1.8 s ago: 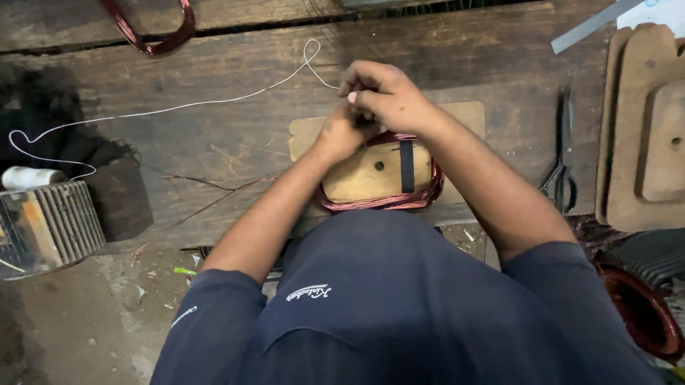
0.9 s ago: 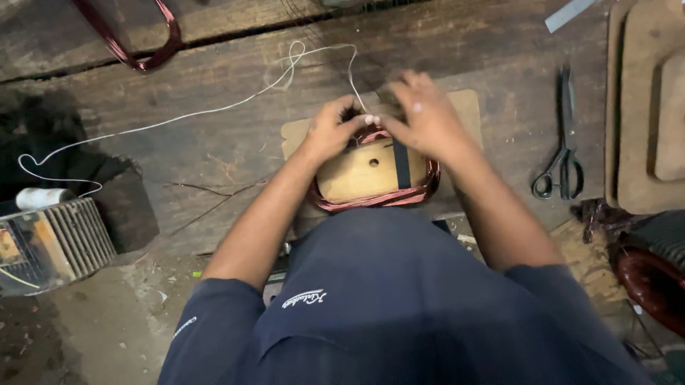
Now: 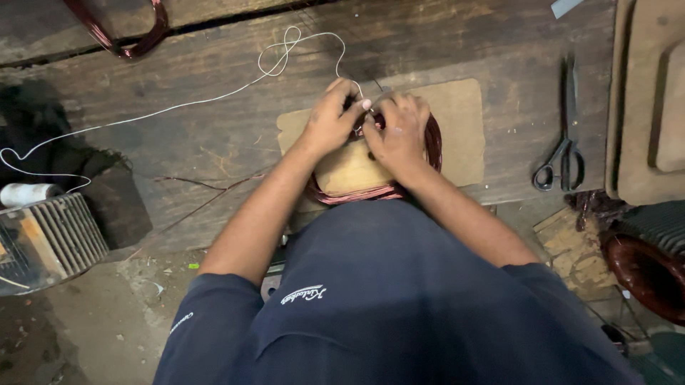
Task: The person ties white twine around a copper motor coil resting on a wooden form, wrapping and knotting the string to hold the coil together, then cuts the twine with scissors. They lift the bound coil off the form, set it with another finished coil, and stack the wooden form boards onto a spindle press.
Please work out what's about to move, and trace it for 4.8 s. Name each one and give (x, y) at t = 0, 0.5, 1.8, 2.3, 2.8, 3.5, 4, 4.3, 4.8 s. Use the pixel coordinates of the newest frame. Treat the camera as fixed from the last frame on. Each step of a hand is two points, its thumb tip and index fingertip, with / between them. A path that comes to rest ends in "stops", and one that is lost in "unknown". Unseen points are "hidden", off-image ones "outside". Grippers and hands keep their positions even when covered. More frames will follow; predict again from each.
left hand: (366, 102)/(355, 100) (364, 101)/(353, 98) (362, 99)/(350, 96) (363, 100)/(352, 98) (363, 101)/(352, 98) (368, 95)/(360, 92) (385, 100)/(378, 95) (381, 93)/(375, 85) (377, 74)/(372, 83)
right hand: (367, 122)/(378, 112) (370, 116)/(378, 106) (365, 122)/(370, 104) (370, 110)/(371, 102) (376, 134)/(375, 128) (377, 136)/(378, 135) (380, 139)/(382, 133) (386, 150)/(389, 138) (377, 144)/(390, 136)

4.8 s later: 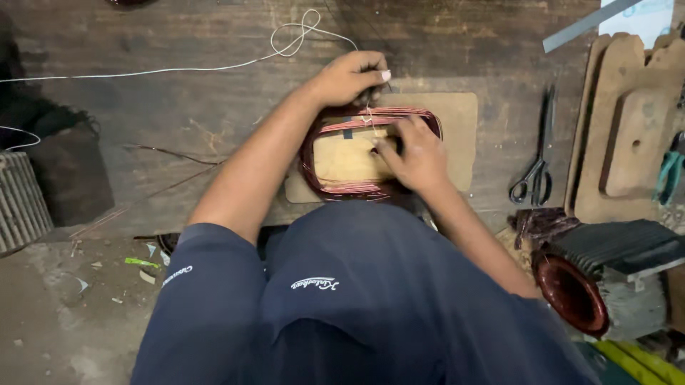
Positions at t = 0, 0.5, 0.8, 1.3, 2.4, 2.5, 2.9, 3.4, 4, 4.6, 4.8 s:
large copper wire coil: (370, 152) (367, 152) (372, 152) (387, 160) (381, 174) stops
white twine: (254, 62) (252, 61) (253, 60) (257, 56) (222, 70) (221, 73) (209, 73) (198, 74) (183, 73) stops
black scissors: (539, 159) (539, 159) (539, 159) (539, 159) (539, 159) (539, 159) (525, 162) (524, 164) (374, 208) (366, 191) (365, 177)
left hand: (387, 75)/(380, 83) (374, 56)/(373, 68) (378, 68)/(375, 67) (373, 68)/(372, 59) (369, 104)/(369, 89) (361, 99)/(362, 91) (347, 96)/(333, 94) (354, 96)/(345, 94) (345, 92)/(338, 82) (338, 95)/(331, 89) (338, 99)/(332, 100)
right hand: (382, 143)/(395, 136) (383, 122)/(390, 119) (380, 112)/(383, 112) (383, 105)/(388, 100) (377, 90)/(385, 77) (409, 98)/(418, 85) (515, 189)/(534, 192) (493, 184)/(518, 182) (396, 225)/(360, 226) (384, 194)/(344, 205) (381, 180)/(341, 193)

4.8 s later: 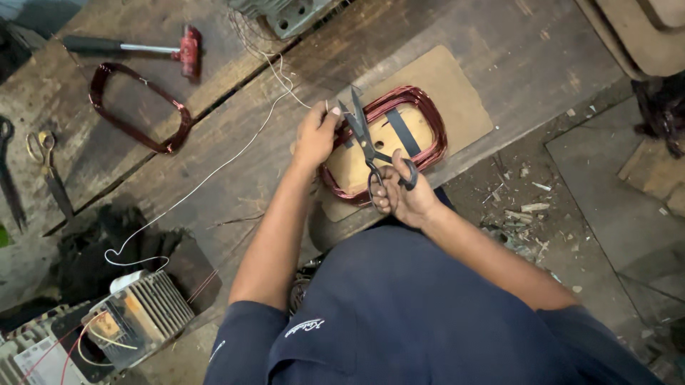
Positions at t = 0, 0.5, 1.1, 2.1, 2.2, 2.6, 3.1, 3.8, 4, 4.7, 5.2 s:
large copper wire coil: (382, 143) (382, 143) (382, 143) (382, 143) (382, 143) (382, 143) (381, 128) (387, 127) (386, 128) (385, 138) (393, 147)
white twine: (228, 163) (229, 165) (233, 164) (234, 149) (231, 151) (285, 122) (288, 127) stops
black scissors: (368, 150) (363, 142) (400, 146) (546, 5) stops
left hand: (336, 110)/(334, 115) (335, 114)/(332, 110) (328, 113)/(327, 120) (373, 204)/(362, 199) (373, 231)/(364, 224) (313, 374)/outside (372, 190)/(350, 185) (366, 174)/(341, 184) (368, 174)/(343, 187) (333, 149)/(331, 139) (351, 176)/(342, 161)
right hand: (401, 149)/(376, 181) (395, 141)/(370, 174) (428, 162)/(410, 177) (338, 119)/(319, 115) (348, 98)/(330, 95) outside (411, 93)/(391, 69) (394, 96)/(380, 79) (395, 97)/(381, 80) (398, 102)/(374, 89) (425, 103)/(416, 94)

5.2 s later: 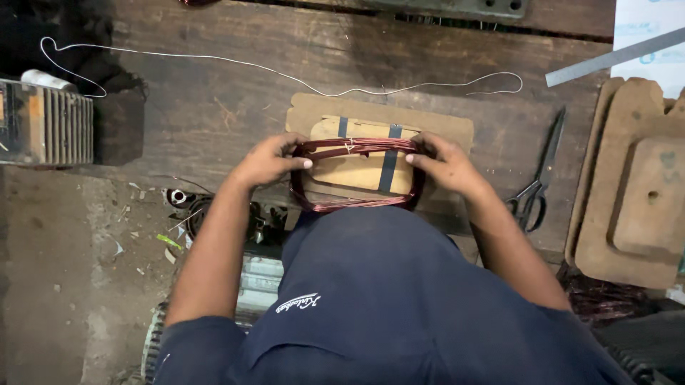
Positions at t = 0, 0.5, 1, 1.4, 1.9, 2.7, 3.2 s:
large copper wire coil: (358, 174) (353, 150) (337, 174) (327, 171) (248, 89) outside outside
left hand: (309, 166)/(313, 147) (298, 132)/(296, 128) (281, 170)/(286, 171) (279, 205)/(281, 183) (217, 149)/(211, 129) outside (110, 1)/outside
right hand: (411, 160)/(412, 147) (404, 109)/(398, 92) (394, 159)/(380, 123) (388, 164)/(375, 130) (312, 44)/(296, 24) outside outside

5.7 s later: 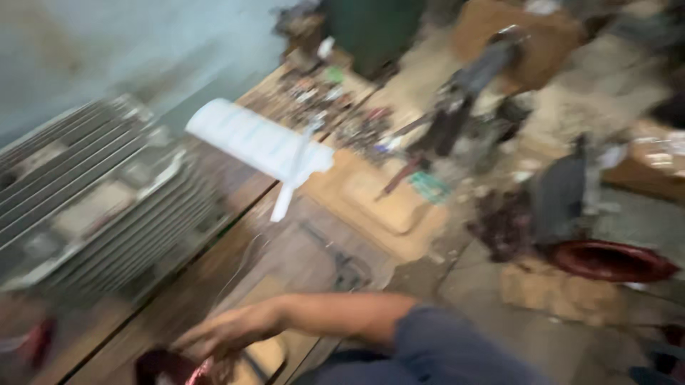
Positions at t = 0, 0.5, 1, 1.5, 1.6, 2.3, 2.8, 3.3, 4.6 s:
large copper wire coil: (177, 370) outside outside outside outside outside outside outside outside
left hand: (178, 362)/(171, 351) outside outside outside outside outside outside outside outside
right hand: (208, 348)/(180, 352) (193, 371)/(174, 341) (201, 374)/outside outside outside (208, 373)/outside (203, 324)/outside (238, 363)/(230, 371) outside

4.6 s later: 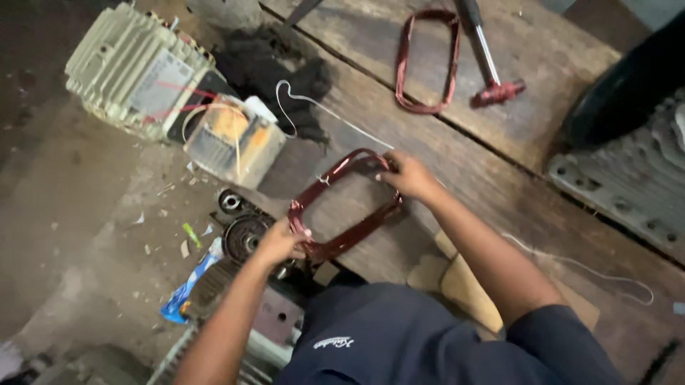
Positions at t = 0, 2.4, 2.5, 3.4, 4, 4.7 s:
large copper wire coil: (346, 205) (378, 217) (378, 217) (356, 203) (344, 211) (352, 212)
gold-handled scissors: (304, 9) hidden outside hidden hidden hidden
left hand: (310, 232)/(307, 227) (318, 228)/(308, 249) (319, 229)/(308, 249) (326, 236)/(303, 251) (318, 237)/(315, 245) (327, 248)/(308, 238)

